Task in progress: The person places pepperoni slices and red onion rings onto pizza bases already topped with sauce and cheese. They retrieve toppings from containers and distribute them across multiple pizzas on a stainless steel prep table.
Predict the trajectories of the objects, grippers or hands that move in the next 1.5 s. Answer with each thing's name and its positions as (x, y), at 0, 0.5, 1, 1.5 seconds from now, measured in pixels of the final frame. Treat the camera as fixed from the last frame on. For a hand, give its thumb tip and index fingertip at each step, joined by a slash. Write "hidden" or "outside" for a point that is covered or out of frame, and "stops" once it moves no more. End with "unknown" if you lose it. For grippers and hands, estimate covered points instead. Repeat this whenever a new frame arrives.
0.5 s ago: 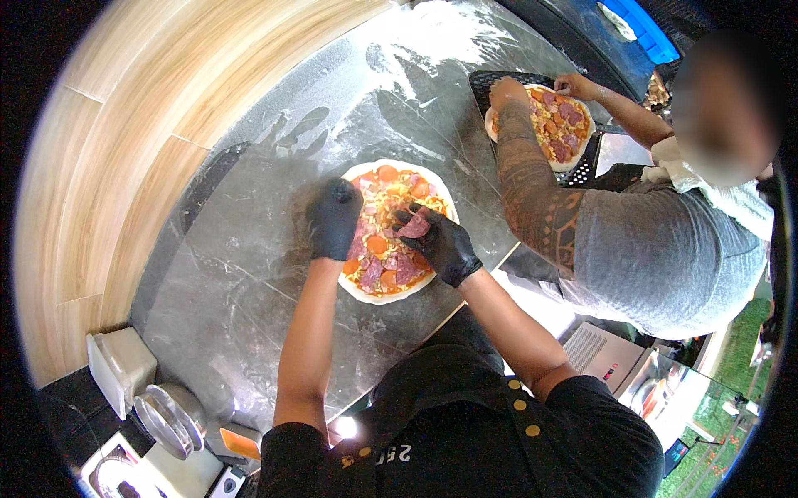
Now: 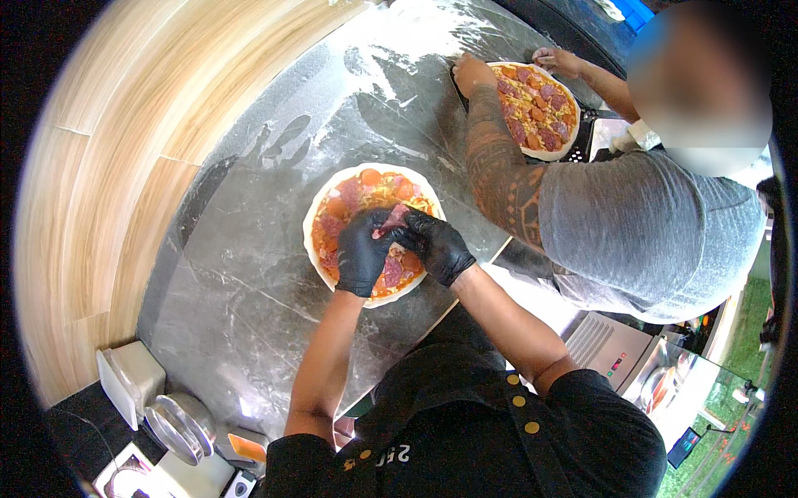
bunch of salami slices: (395, 218) (422, 212) (411, 223) hidden
salami piece: (380, 232) (358, 206) hidden hidden
left hand: (394, 226)/(390, 214) (376, 196)/(372, 193) (399, 229)/(396, 221) (409, 214)/(404, 215)
right hand: (412, 215)/(398, 210) (431, 213)/(427, 205) (418, 224)/(414, 217) (461, 298)/(456, 283)

